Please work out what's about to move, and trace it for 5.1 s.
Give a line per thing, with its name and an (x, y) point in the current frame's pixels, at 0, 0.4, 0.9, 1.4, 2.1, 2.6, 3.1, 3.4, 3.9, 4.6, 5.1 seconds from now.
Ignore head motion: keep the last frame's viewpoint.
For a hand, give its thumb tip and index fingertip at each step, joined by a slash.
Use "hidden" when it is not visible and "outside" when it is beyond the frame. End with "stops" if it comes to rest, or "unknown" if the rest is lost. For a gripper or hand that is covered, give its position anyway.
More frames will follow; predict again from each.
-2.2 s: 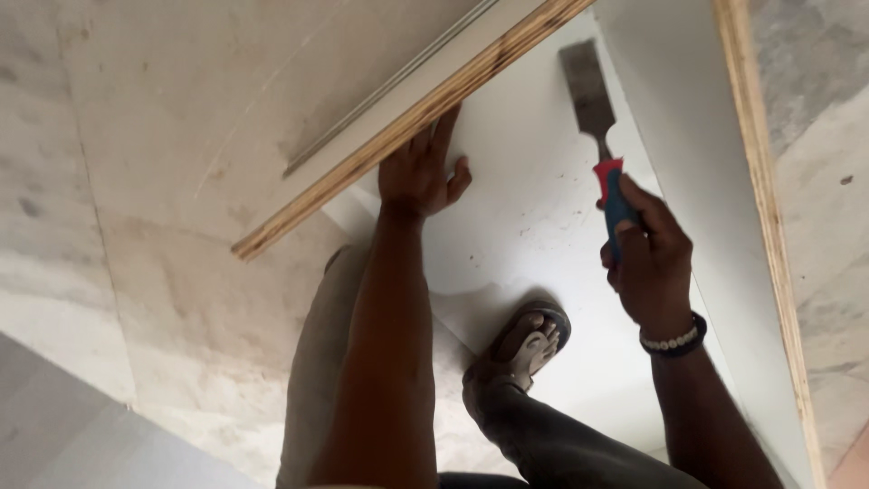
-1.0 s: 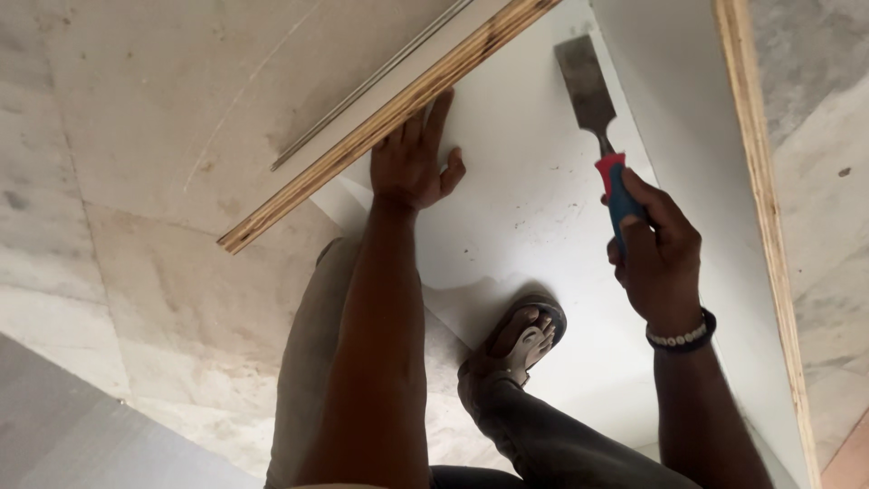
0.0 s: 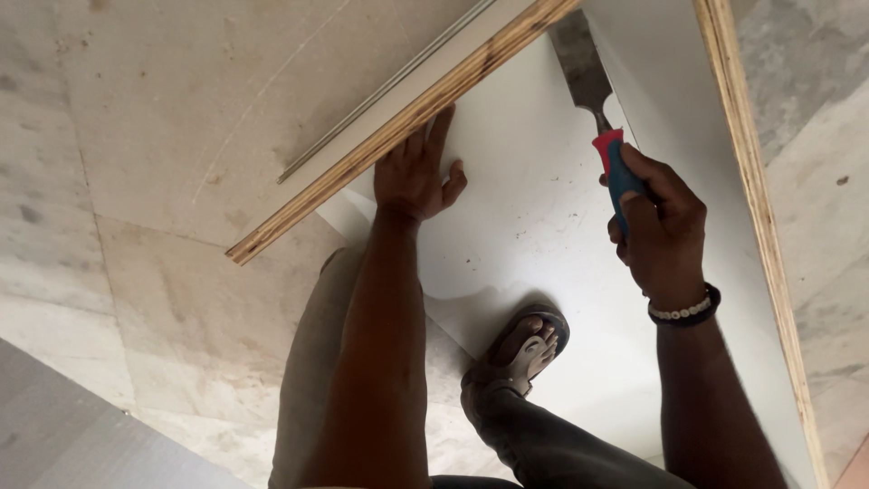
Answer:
wide chisel with blue and red handle: (604, 126) (591, 105) (589, 101) (595, 113) (533, 155) (521, 138) (520, 141) (509, 139) stops
right hand: (630, 191)/(621, 146) (616, 172)/(607, 127) (621, 173)/(610, 127) (613, 184)/(614, 140) (558, 234)/(566, 180) (560, 212)/(556, 160) (560, 217)/(556, 164) (543, 216)/(539, 164) stops

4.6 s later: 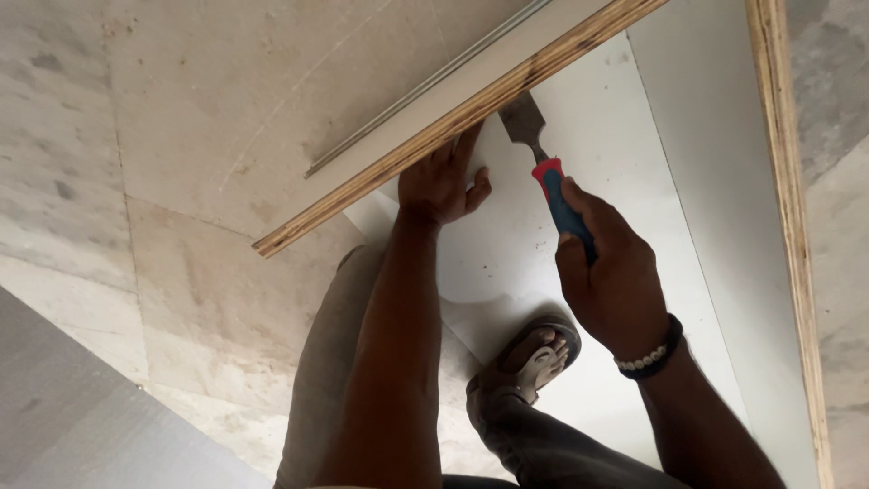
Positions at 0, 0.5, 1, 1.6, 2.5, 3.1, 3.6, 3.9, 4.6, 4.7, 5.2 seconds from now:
wide chisel with blue and red handle: (542, 156) (542, 157) (555, 153) (561, 155) (571, 161) (560, 157) (571, 163) (566, 153) (573, 150) (582, 151) (573, 148)
right hand: (574, 238)/(574, 186) (573, 237)/(573, 183) (588, 235)/(588, 182) (593, 232)/(592, 179) (601, 231)/(600, 179) (586, 228)/(583, 174) (601, 236)/(597, 180) (599, 225)/(591, 168) (608, 221)/(601, 161) (615, 224)/(608, 162) (610, 221)/(601, 156)

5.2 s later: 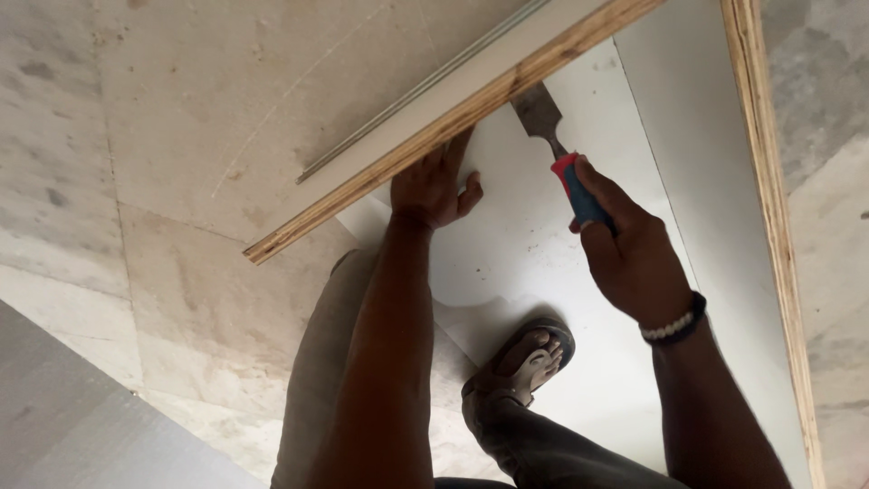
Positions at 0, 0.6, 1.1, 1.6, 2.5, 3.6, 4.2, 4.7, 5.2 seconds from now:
wide chisel with blue and red handle: (559, 151) (559, 153) (573, 145) (582, 143) (591, 134) (557, 152) (592, 209) (594, 239) (429, 303)
left hand: (474, 177)/(468, 121) (473, 174)/(468, 120) (472, 175)/(467, 120) (471, 175)/(466, 121) (473, 175)/(468, 120) (472, 175)/(467, 122) (471, 175)/(468, 120) (417, 108)/(384, 61) (362, 346)/(349, 315)
right hand: (596, 223)/(587, 158) (600, 226)/(585, 166) (600, 226)/(595, 168) (608, 222)/(605, 168) (631, 210)/(635, 167) (598, 232)/(593, 179) (642, 287)/(621, 239) (617, 345)/(591, 291) (401, 385)/(411, 351)

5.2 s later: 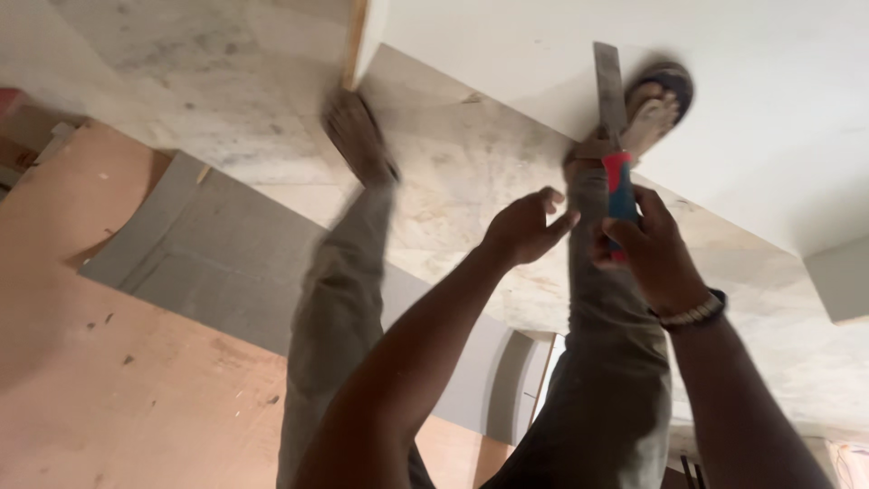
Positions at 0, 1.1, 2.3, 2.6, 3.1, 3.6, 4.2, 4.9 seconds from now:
wide chisel with blue and red handle: (616, 151) (535, 124) (557, 99) (551, 98) (552, 88) (557, 86) (575, 67) (573, 65)
left hand: (573, 213)/(554, 198) outside outside outside outside outside outside outside
right hand: (614, 221)/(615, 197) (513, 190)/(535, 163) (547, 149)/(562, 105) (540, 152)/(555, 105) (541, 146)/(557, 100) (547, 141)/(567, 93) (563, 126)/(585, 77) (557, 128)/(580, 79)

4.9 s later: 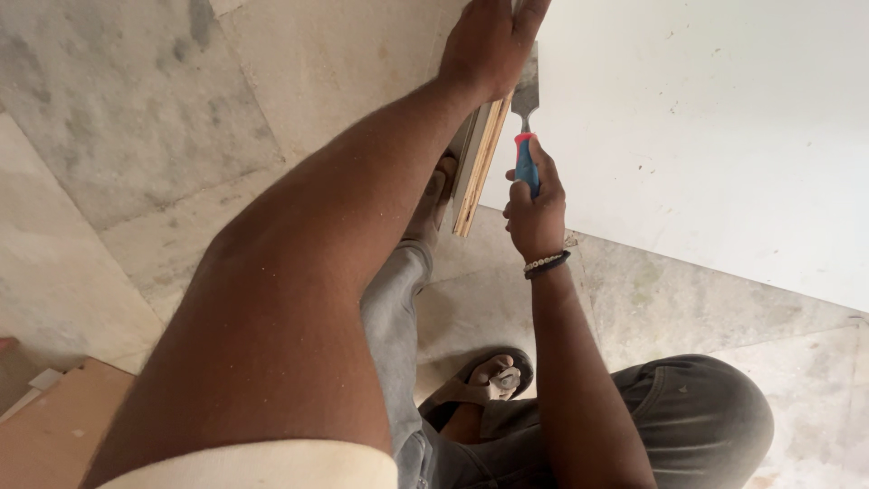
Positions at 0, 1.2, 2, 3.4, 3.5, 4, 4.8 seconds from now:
wide chisel with blue and red handle: (525, 128) (564, 123) (521, 169) (510, 164) (510, 157) (520, 130) (526, 117)
left hand: outside/(518, 15) (544, 0)/outside outside/(517, 14) outside outside outside outside
right hand: (524, 188)/(535, 142) (537, 188)/(574, 149) (509, 224)/(534, 185) (497, 207)/(526, 165) (497, 205)/(525, 166) (512, 188)/(534, 153) (518, 177)/(529, 141)

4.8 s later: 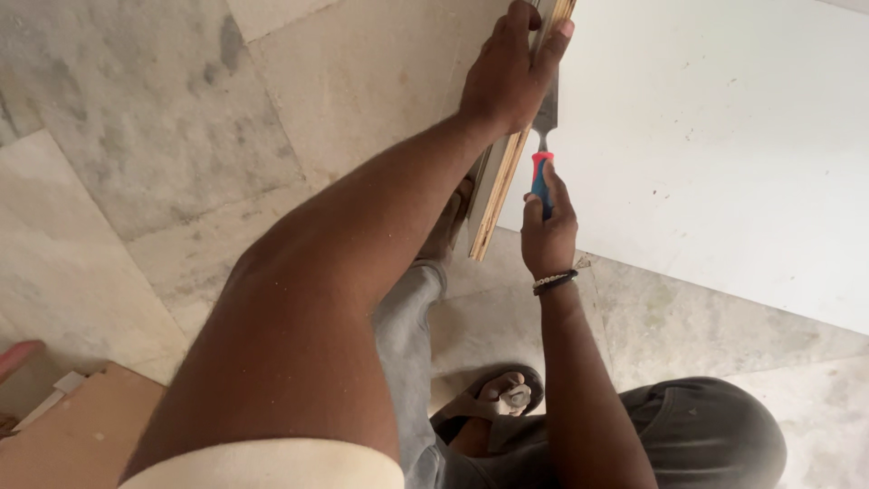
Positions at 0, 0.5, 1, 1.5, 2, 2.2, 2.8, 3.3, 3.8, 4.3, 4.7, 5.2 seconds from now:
wide chisel with blue and red handle: (543, 145) (545, 141) (560, 107) (562, 104) (566, 93) (564, 91) (581, 48) (581, 40) (580, 39) (579, 41) (579, 43) (581, 32)
right hand: (534, 203)/(545, 168) (544, 193)/(553, 158) (553, 163)/(563, 127) (559, 160)/(569, 121) (562, 151)/(573, 114) (560, 143)/(571, 107) (575, 105)/(585, 64) (575, 97)/(587, 56) (574, 87)/(588, 38) (569, 100)/(581, 61) (570, 91)/(582, 44) (573, 93)/(583, 51)

